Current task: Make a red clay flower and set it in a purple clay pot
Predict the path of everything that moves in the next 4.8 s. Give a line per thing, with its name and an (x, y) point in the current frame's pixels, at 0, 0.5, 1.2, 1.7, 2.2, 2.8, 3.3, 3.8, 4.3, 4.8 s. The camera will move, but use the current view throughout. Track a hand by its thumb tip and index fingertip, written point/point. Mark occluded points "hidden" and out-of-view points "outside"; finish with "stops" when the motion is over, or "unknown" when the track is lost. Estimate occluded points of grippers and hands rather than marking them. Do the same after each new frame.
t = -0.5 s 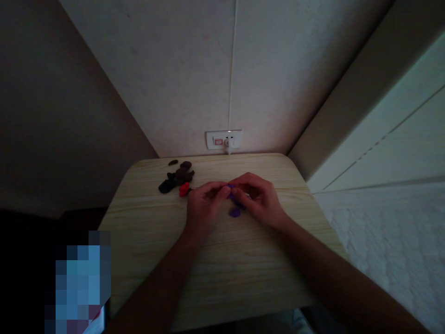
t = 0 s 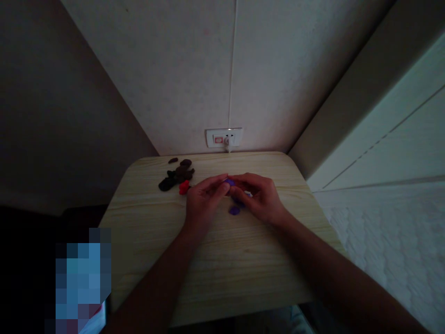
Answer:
flattened purple clay piece: (230, 183) (230, 182) (233, 184) (232, 185) (228, 183) (229, 180) (229, 184) (229, 184) (247, 208) (239, 209)
left hand: (229, 183)/(226, 176) (232, 186)/(228, 176) (229, 184)/(230, 179) (234, 189)/(231, 177) (229, 186)/(223, 178) (233, 186)/(229, 179) (237, 188)/(233, 188) (234, 186)/(232, 186) (250, 214)/(255, 205) (244, 212)/(252, 205)
right hand: (230, 190)/(225, 179) (233, 185)/(230, 180) (229, 193)/(228, 179) (230, 194)/(231, 184) (228, 192)/(227, 181) (232, 182)/(230, 182) (230, 187)/(228, 185) (237, 177)/(231, 185) (231, 176)/(230, 177) (195, 196)/(196, 189)

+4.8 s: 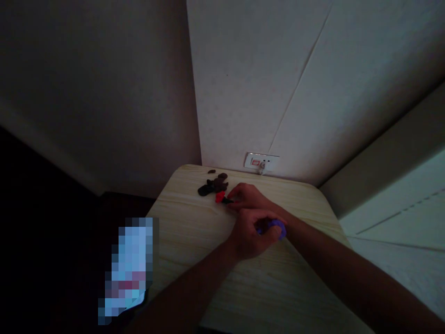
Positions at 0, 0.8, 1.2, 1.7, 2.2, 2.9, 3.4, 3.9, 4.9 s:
flattened purple clay piece: (277, 227) (266, 208) (266, 207) (270, 210) (281, 223) (289, 229) (274, 212) (271, 208) (277, 213)
red clay flower with dark stem: (222, 199) (278, 194) (278, 198) (279, 196) (271, 185) (231, 191) (232, 191) stops
left hand: (284, 231)/(289, 227) (273, 206)/(271, 205) (275, 210)/(275, 208) (275, 207)/(277, 209) (287, 222)/(286, 223) (292, 230)/(291, 231) (276, 211)/(277, 215) (274, 211)/(274, 206) (281, 215)/(277, 211)
right hand: (228, 207)/(229, 201) (273, 207)/(276, 209) (271, 209)/(272, 210) (274, 207)/(278, 212) (269, 195)/(271, 197) (236, 199)/(238, 200) (240, 196)/(243, 198) (276, 216)/(273, 203) (280, 219)/(277, 208)

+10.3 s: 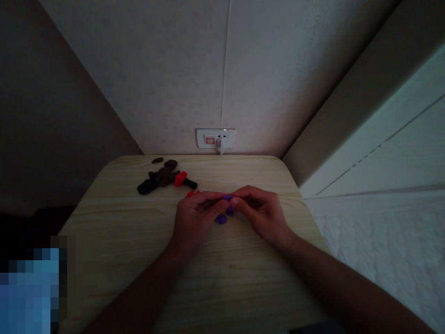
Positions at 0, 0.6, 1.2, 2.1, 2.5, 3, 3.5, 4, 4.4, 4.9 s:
right hand: (230, 203)/(230, 201) (226, 209)/(228, 197) (229, 204)/(230, 201) (229, 207)/(226, 202) (229, 203)/(231, 203) (229, 206)/(228, 200) (231, 204)/(224, 194) (230, 205)/(228, 201) (230, 205)/(230, 200) (230, 205)/(231, 204)

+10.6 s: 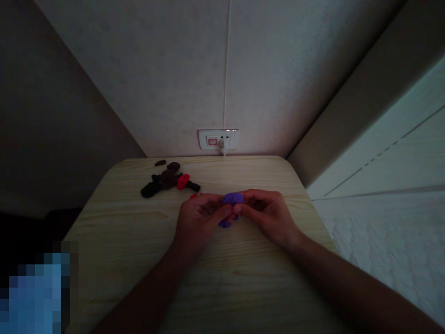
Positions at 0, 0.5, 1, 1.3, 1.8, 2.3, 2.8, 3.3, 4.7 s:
left hand: (235, 205)/(232, 201) (234, 206)/(233, 200) (235, 206)/(232, 201) (234, 205)/(230, 201) (233, 204)/(231, 199) (235, 207)/(235, 202) (233, 204)/(230, 193) (231, 206)/(227, 192) (233, 204)/(234, 204)
right hand: (235, 210)/(230, 204) (237, 207)/(233, 203) (234, 213)/(233, 199) (236, 211)/(233, 199) (236, 217)/(232, 192) (236, 209)/(232, 199) (236, 220)/(229, 201) (245, 197)/(238, 197) (236, 211)/(227, 201)

